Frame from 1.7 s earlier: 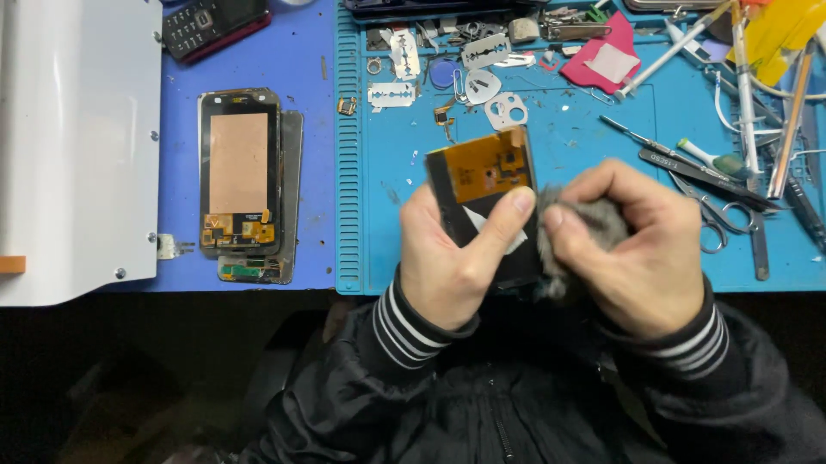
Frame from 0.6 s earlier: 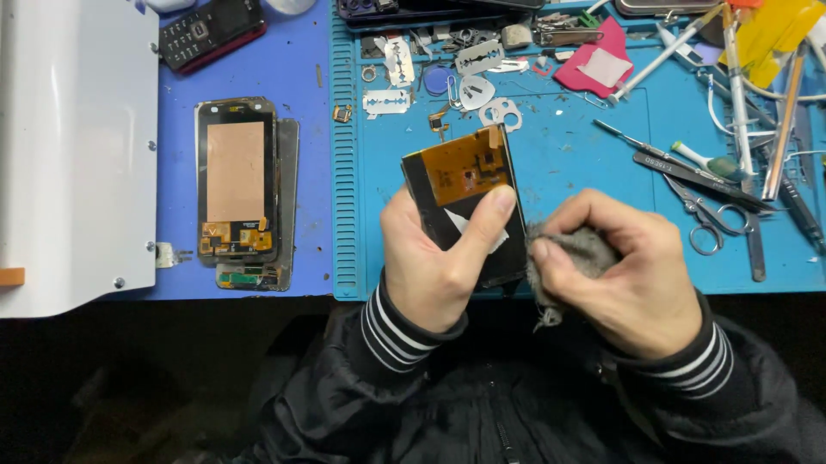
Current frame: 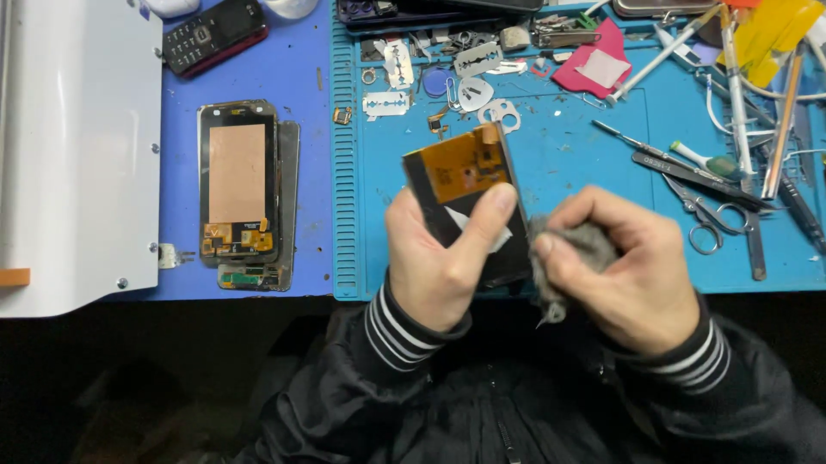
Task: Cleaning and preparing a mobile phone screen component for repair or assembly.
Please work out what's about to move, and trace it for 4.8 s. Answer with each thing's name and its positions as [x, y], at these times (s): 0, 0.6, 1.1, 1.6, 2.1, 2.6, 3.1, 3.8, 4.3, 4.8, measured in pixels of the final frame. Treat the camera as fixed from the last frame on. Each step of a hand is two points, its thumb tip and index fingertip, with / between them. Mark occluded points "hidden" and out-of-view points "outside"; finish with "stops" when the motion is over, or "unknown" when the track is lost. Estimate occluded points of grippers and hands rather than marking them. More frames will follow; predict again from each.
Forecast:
black phone screen panel with orange flex circuit: [470, 208] [473, 199] [465, 210] [479, 218] [475, 208] [519, 261] [507, 244] [519, 258] [501, 236] [514, 243]
gray cleaning cloth: [574, 260] [594, 259] [571, 270] [570, 244] [578, 266] [595, 196] [634, 214] [601, 222] [591, 271] [595, 229]
left hand: [519, 198]/[518, 205] [499, 172]/[503, 152] [508, 197]/[512, 192] [511, 197]/[513, 185] [503, 185]/[509, 177] [548, 240]/[556, 211] [536, 224]/[545, 207] [558, 246]/[562, 217] [539, 222]/[541, 199] [547, 227]/[550, 198]
right hand: [542, 227]/[558, 227] [567, 234]/[583, 244] [544, 236]/[558, 238] [546, 232]/[561, 238] [551, 238]/[563, 246] [566, 177]/[581, 187] [619, 178]/[631, 193] [579, 184]/[592, 193] [564, 243]/[579, 251] [564, 209]/[582, 224]

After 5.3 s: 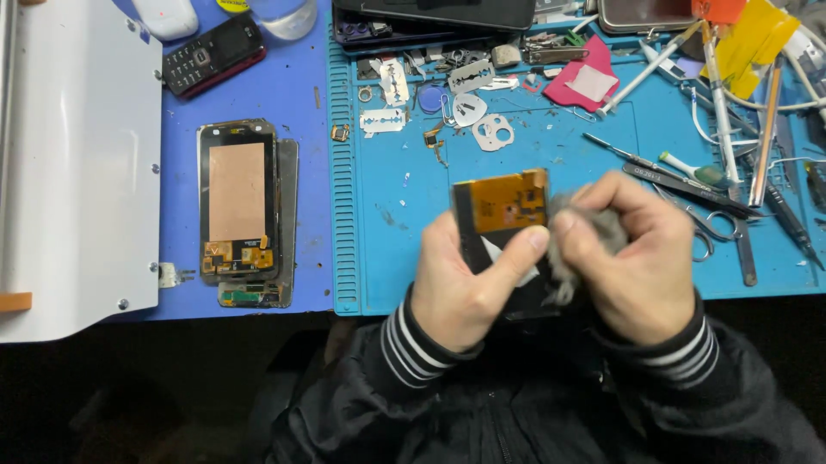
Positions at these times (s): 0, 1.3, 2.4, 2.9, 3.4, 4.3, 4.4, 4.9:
black phone screen panel with orange flex circuit: [507, 247] [521, 269] [528, 277] [526, 276] [538, 282] [518, 278] [523, 277] [482, 250]
gray cleaning cloth: [583, 241] [627, 237] [627, 233] [642, 227] [645, 241] [731, 209] [685, 226] [651, 207]
left hand: [536, 230]/[540, 206] [559, 257]/[562, 222] [564, 267]/[568, 234] [564, 269]/[567, 233] [570, 278]/[569, 237] [557, 271]/[552, 236] [560, 269]/[556, 244] [513, 237]/[512, 215]
right hand: [555, 223]/[572, 233] [604, 193]/[586, 191] [586, 204]/[587, 213] [606, 183]/[597, 187] [597, 212]/[593, 219] [688, 157]/[690, 170] [641, 186]/[648, 186] [584, 194]/[624, 192]

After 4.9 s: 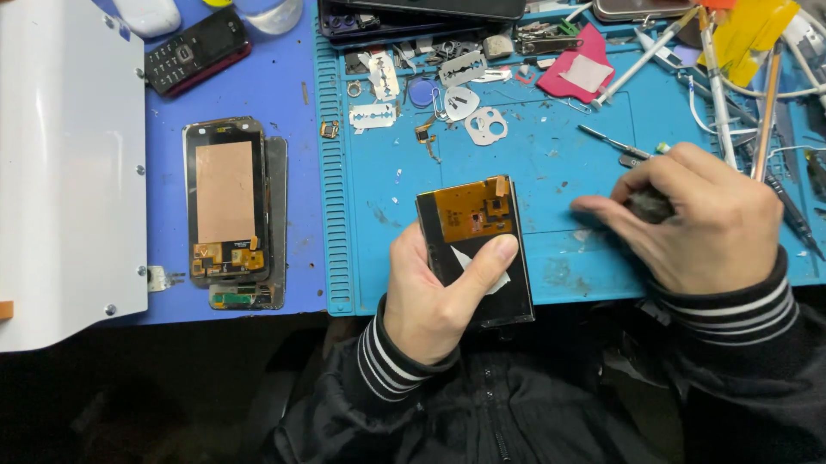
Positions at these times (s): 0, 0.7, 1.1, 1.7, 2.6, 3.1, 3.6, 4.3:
black phone screen panel with orange flex circuit: [478, 254] [518, 269] [531, 287] [542, 293] [573, 221] [490, 212] [496, 213] [475, 202]
gray cleaning cloth: [650, 206] [607, 237] [700, 232] [660, 258] [684, 264] [602, 329] [603, 328] [600, 276]
left hand: [509, 241]/[508, 218] [558, 260]/[559, 226] [567, 282]/[568, 241] [572, 292]/[571, 253] [498, 234]/[491, 177] [491, 194]/[478, 162] [500, 193]/[493, 163] [489, 184]/[473, 146]
right hand: [583, 194]/[623, 191] [587, 207]/[586, 186] [666, 194]/[655, 163] [599, 218]/[602, 230] [651, 177]/[654, 188] [560, 279]/[560, 272] [568, 259]/[562, 270] [588, 246]/[609, 228]

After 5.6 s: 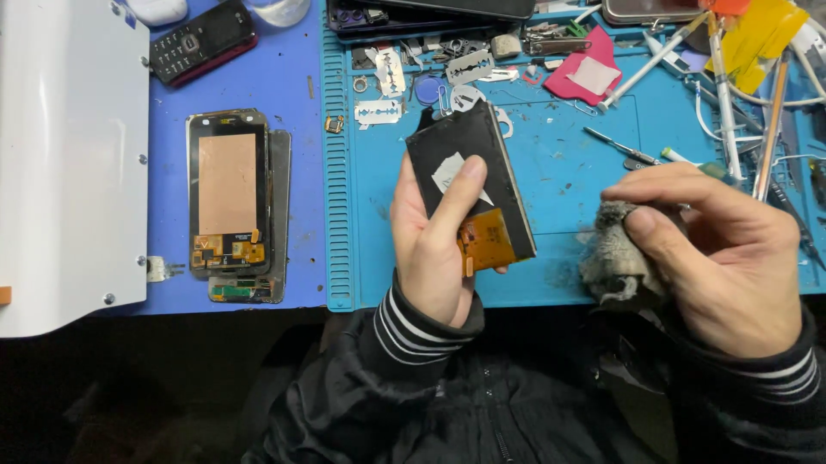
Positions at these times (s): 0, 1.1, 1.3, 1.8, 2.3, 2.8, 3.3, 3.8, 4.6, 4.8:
black phone screen panel with orange flex circuit: [471, 188] [482, 196] [480, 197] [481, 188] [480, 189] [481, 184] [483, 194] [493, 201] [488, 202] [495, 210]
gray cleaning cloth: [625, 256] [753, 206] stops
black tweezers: [638, 166] [679, 171] [685, 172] [705, 169] [738, 168] [686, 268] [667, 275] [659, 272] [665, 291] [673, 300]
left hand: [478, 163]/[462, 131] [518, 198]/[502, 166] [516, 198]/[499, 166] [508, 190]/[485, 172] [523, 205]/[473, 147] [524, 192]/[518, 175] [525, 208]/[514, 205] [533, 214]/[522, 205] [537, 214]/[530, 206] [521, 190]/[533, 200]
right hand: [627, 213]/[614, 195] [644, 154]/[663, 146] [670, 160]/[699, 152] [706, 173]/[702, 152] [685, 182]/[728, 152] [597, 225]/[602, 234] [589, 234]/[611, 235] [586, 232]/[616, 238] [591, 242]/[613, 245] [593, 247]/[615, 256]

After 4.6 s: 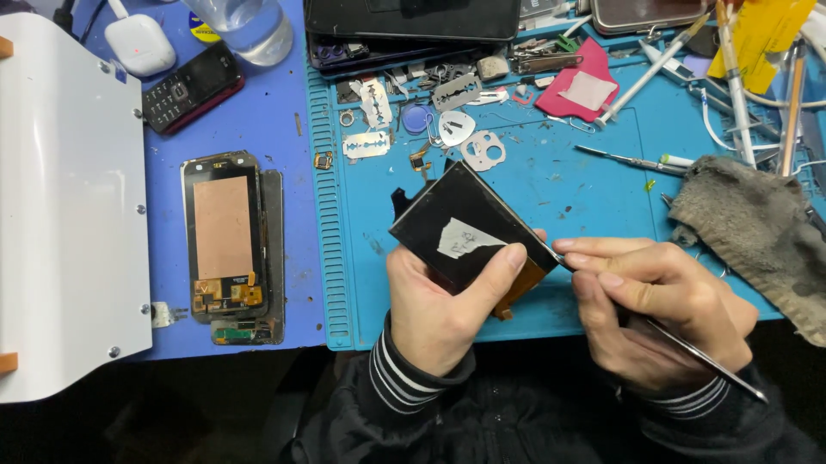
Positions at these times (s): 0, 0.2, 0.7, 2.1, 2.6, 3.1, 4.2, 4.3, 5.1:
black phone screen panel with orange flex circuit: [474, 237] [479, 248] [488, 253] [497, 264] [497, 264] [510, 273] [499, 263] [511, 271] [496, 263]
black tweezers: [662, 327] [670, 338] [668, 330] [667, 324] [662, 324] [653, 311] [664, 327] [650, 316] [658, 324]
left hand: [523, 250]/[518, 239] [503, 229]/[520, 234] [522, 241]/[517, 246] [525, 245]/[521, 255] [521, 242]/[516, 256] [542, 257]/[529, 265] [530, 247]/[519, 262] [542, 254]/[524, 269] [528, 245]/[518, 256]
right hand: [586, 269]/[605, 279] [587, 276]/[608, 290] [587, 276]/[607, 288] [585, 268]/[614, 285] [580, 266]/[613, 287] [571, 265]/[607, 281] [579, 266]/[608, 289] [569, 260]/[603, 280] [580, 266]/[614, 289]

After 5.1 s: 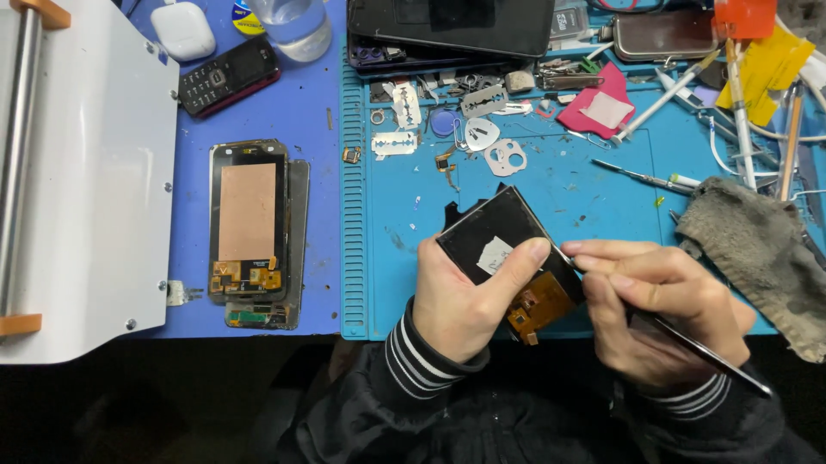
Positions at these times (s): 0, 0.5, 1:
black tweezers: [667, 325] [667, 302] [679, 327]

